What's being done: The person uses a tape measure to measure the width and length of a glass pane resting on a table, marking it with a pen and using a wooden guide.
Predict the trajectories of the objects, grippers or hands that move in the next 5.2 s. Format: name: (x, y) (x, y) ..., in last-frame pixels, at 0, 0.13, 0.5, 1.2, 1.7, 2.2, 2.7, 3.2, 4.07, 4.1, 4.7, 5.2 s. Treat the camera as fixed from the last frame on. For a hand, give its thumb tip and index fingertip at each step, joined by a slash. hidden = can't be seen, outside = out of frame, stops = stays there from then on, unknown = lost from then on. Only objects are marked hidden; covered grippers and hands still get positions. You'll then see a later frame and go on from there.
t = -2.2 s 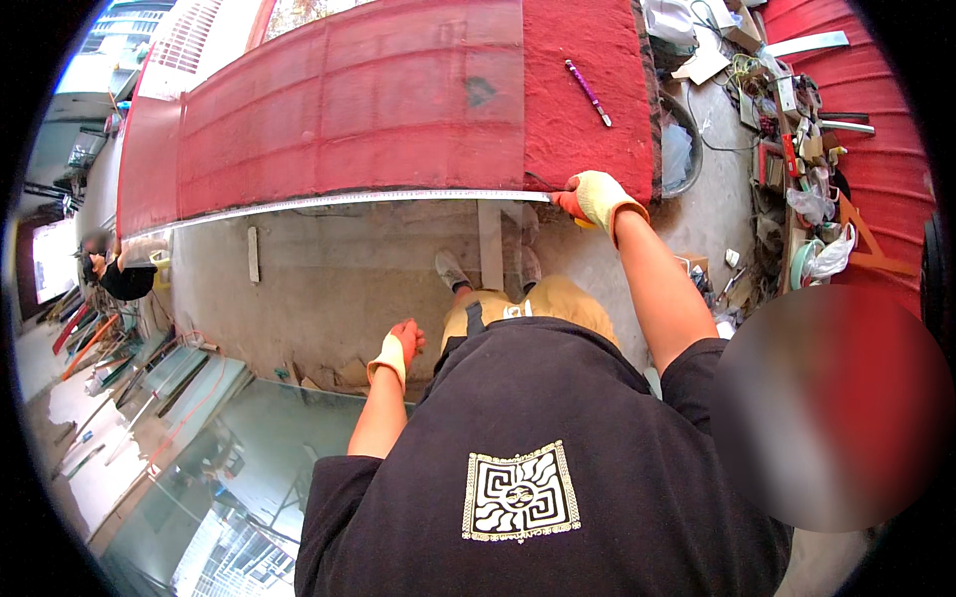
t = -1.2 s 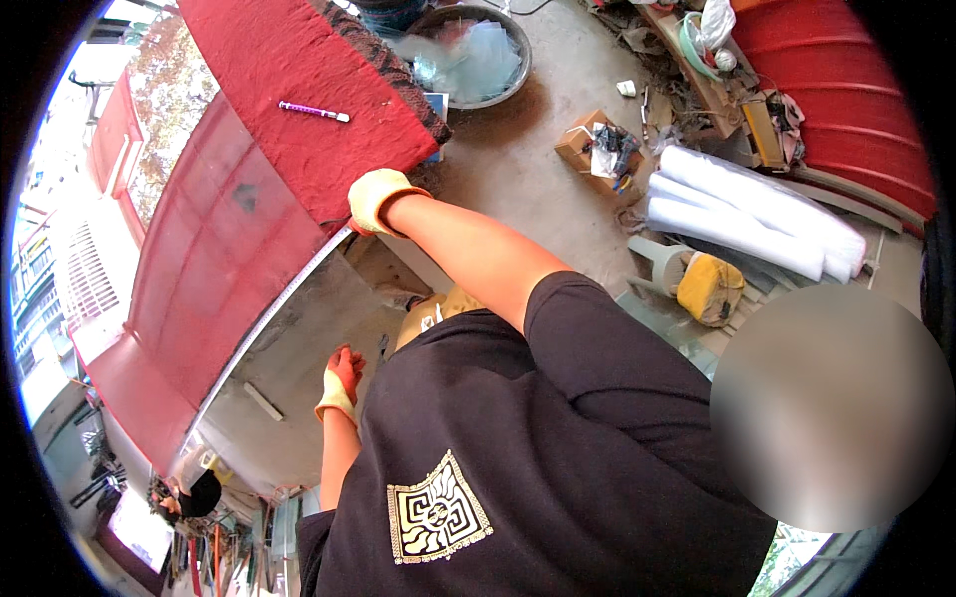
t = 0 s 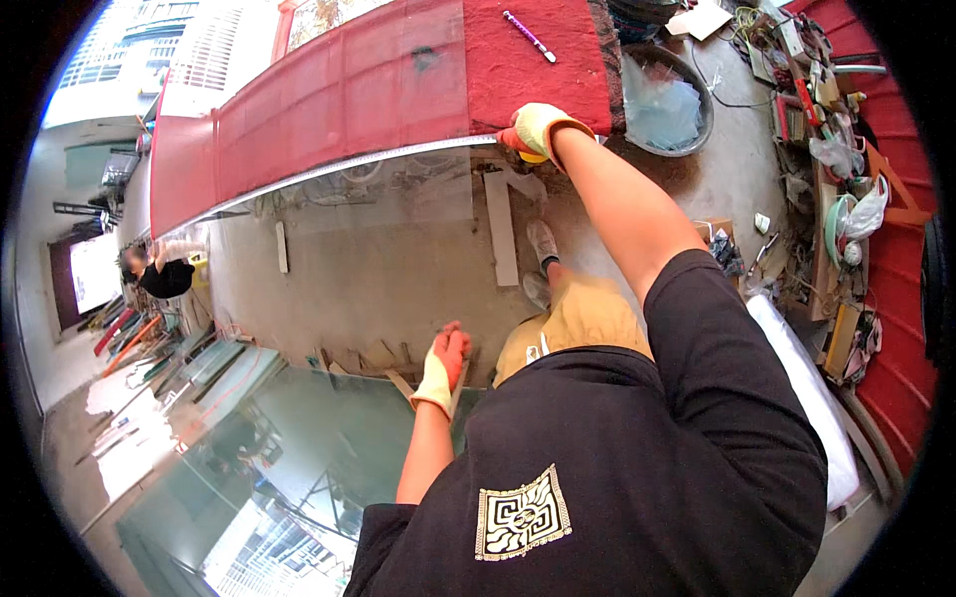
yellow tape measure: (530, 151) (522, 153) (513, 154) (567, 136) (586, 144) (543, 156) (533, 170) (542, 162) (525, 173) (524, 173) (521, 158) (519, 142)
left hand: (455, 334)/(459, 328) (474, 381)/(478, 378) (463, 429)/(472, 432) (553, 285)/(538, 272) (536, 153)/(509, 121) (530, 158)/(501, 132) (509, 149)/(485, 147) (543, 153)/(489, 145) (532, 172)/(489, 144) (529, 174)/(490, 143) (519, 165)/(496, 130) (521, 148)/(496, 126)
right hand: (502, 144)/(518, 138) (498, 144)/(514, 136) (519, 152)/(517, 145) (572, 133)/(569, 132) (567, 134)/(578, 133) (546, 122)/(555, 126) (617, 82)/(619, 91) (581, 84)/(586, 90) (608, 151)/(601, 142) (611, 153)/(604, 143) (686, 206)/(688, 203) (703, 249)/(702, 253)

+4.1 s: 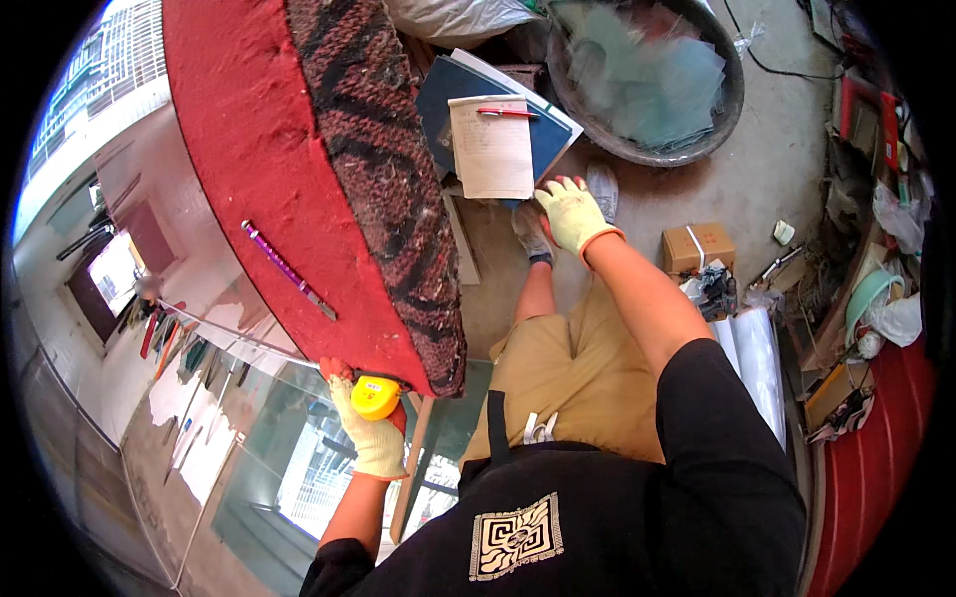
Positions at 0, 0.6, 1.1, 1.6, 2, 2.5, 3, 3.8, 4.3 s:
yellow tape measure: (375, 396) (376, 361) (369, 340) (364, 323) (365, 319) (369, 323) (371, 325) (396, 313) (387, 316)
left hand: (384, 386)/(338, 357) (376, 366)/(338, 343) (373, 350)/(338, 331) (375, 344)/(330, 317) (371, 339)/(331, 314) (373, 344)/(332, 316) (374, 346)/(334, 318) (379, 331)/(346, 303) (373, 336)/(341, 309)
right hand: (548, 215)/(542, 194) (648, 293)/(659, 278) (658, 343)/(662, 334) (691, 342)/(691, 336) (687, 347)/(684, 343) (674, 339)/(677, 327) (681, 335)/(682, 326) (697, 322)/(699, 316) (637, 350)/(641, 332)

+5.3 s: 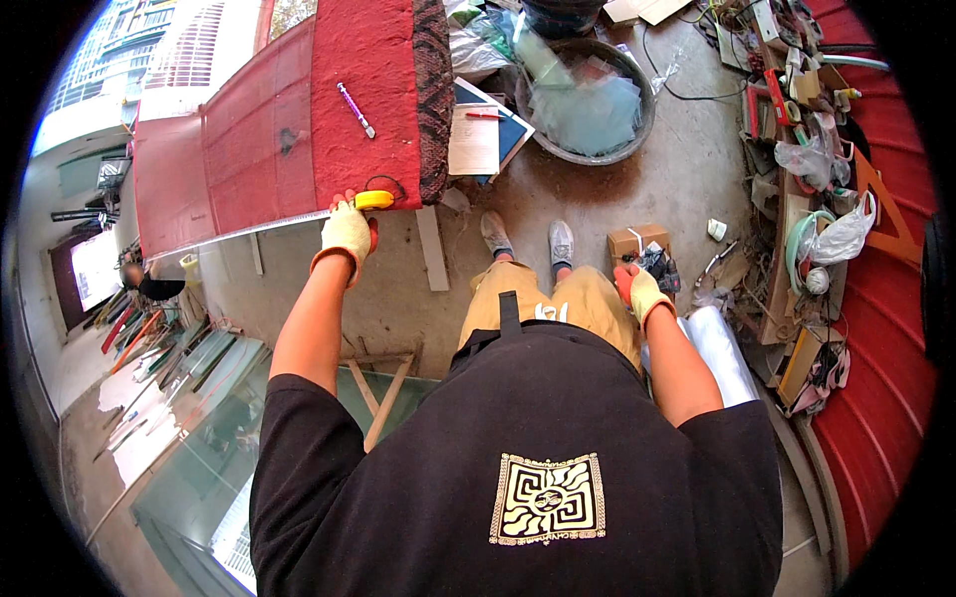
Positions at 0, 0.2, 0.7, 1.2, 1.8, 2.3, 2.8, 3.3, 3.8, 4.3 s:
yellow tape measure: (373, 200) (373, 199) (373, 198) (377, 198) (376, 205) (385, 192) (396, 214) (395, 243) (404, 273) (333, 292)
left hand: (368, 222)/(349, 192) (369, 222)/(349, 192) (368, 222)/(350, 194) (372, 222)/(353, 195) (379, 212)/(363, 189) (377, 209)/(358, 189) (325, 209)/(337, 198) (364, 235)/(374, 220) (330, 254)/(338, 244) (218, 261)/(216, 253)
right hand: (619, 270)/(620, 272) (624, 267)/(625, 269) (625, 277)/(625, 279) (592, 243)/(609, 232) (383, 219)/(364, 192) (388, 200)/(385, 178) (388, 230)/(391, 209) (368, 242)/(389, 243) (408, 281)/(397, 276) (356, 271)/(363, 273)

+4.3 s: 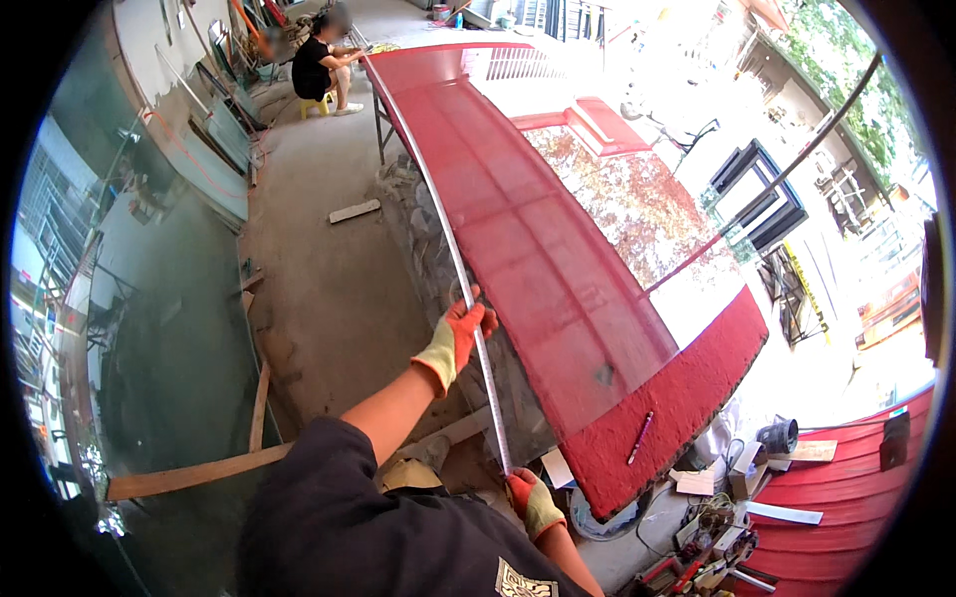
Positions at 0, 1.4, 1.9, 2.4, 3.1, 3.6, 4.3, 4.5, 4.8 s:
yellow tape measure: (514, 490) (524, 495) (479, 484) (456, 471) (436, 447) (431, 449) (419, 451) (420, 458) (490, 491)
left hand: (479, 308)/(479, 292) (569, 461)/(575, 461) (520, 459)/(529, 458) (497, 452)/(503, 456) (473, 429)/(474, 437) (466, 435)/(474, 438) (451, 438)/(459, 435) (456, 444)/(466, 440) (518, 469)/(529, 462)
right hand: (507, 475)/(501, 478) (535, 474)/(524, 470) (494, 462)/(483, 461) (472, 463)/(454, 461) (508, 489)/(493, 492) (518, 538)/(514, 543) (529, 530)/(525, 533) (541, 539)/(541, 543) (548, 571)/(543, 573)

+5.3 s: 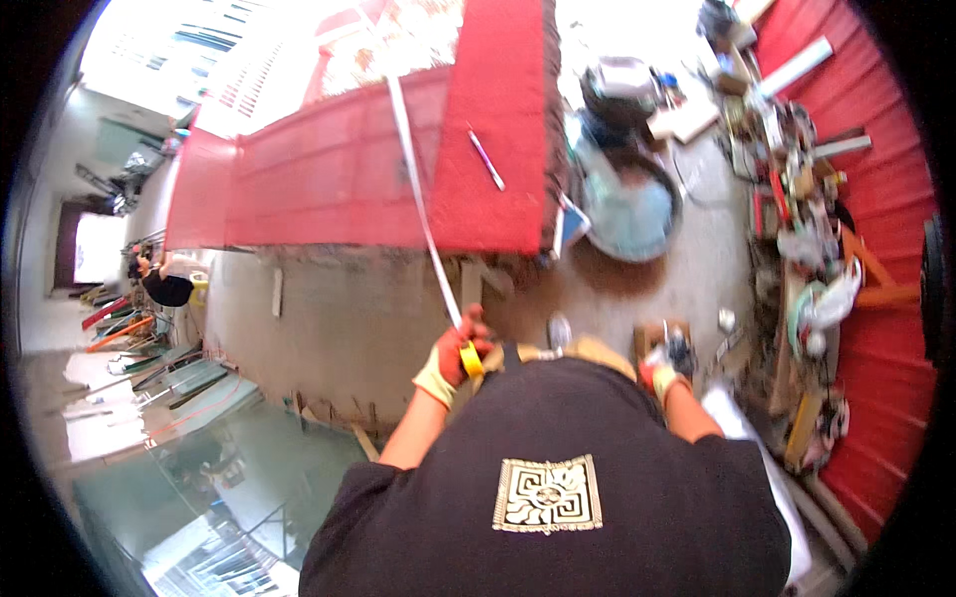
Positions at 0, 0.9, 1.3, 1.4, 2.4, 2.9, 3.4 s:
yellow tape measure: (471, 360) (453, 355) (458, 350) (463, 349) (531, 323) hidden hidden
left hand: (464, 323)/(474, 310) (435, 310)/(450, 301) (452, 303)/(462, 300) (458, 299)/(467, 297) (535, 290)/(540, 283) (603, 346)/(608, 322) (684, 417)/(699, 410)
right hand: (637, 372)/(637, 372) (619, 366)/(618, 370) (612, 360)/(615, 363) (610, 353)/(613, 356) (541, 317)/(518, 303) (530, 335)/(535, 344) (558, 336)/(569, 340)

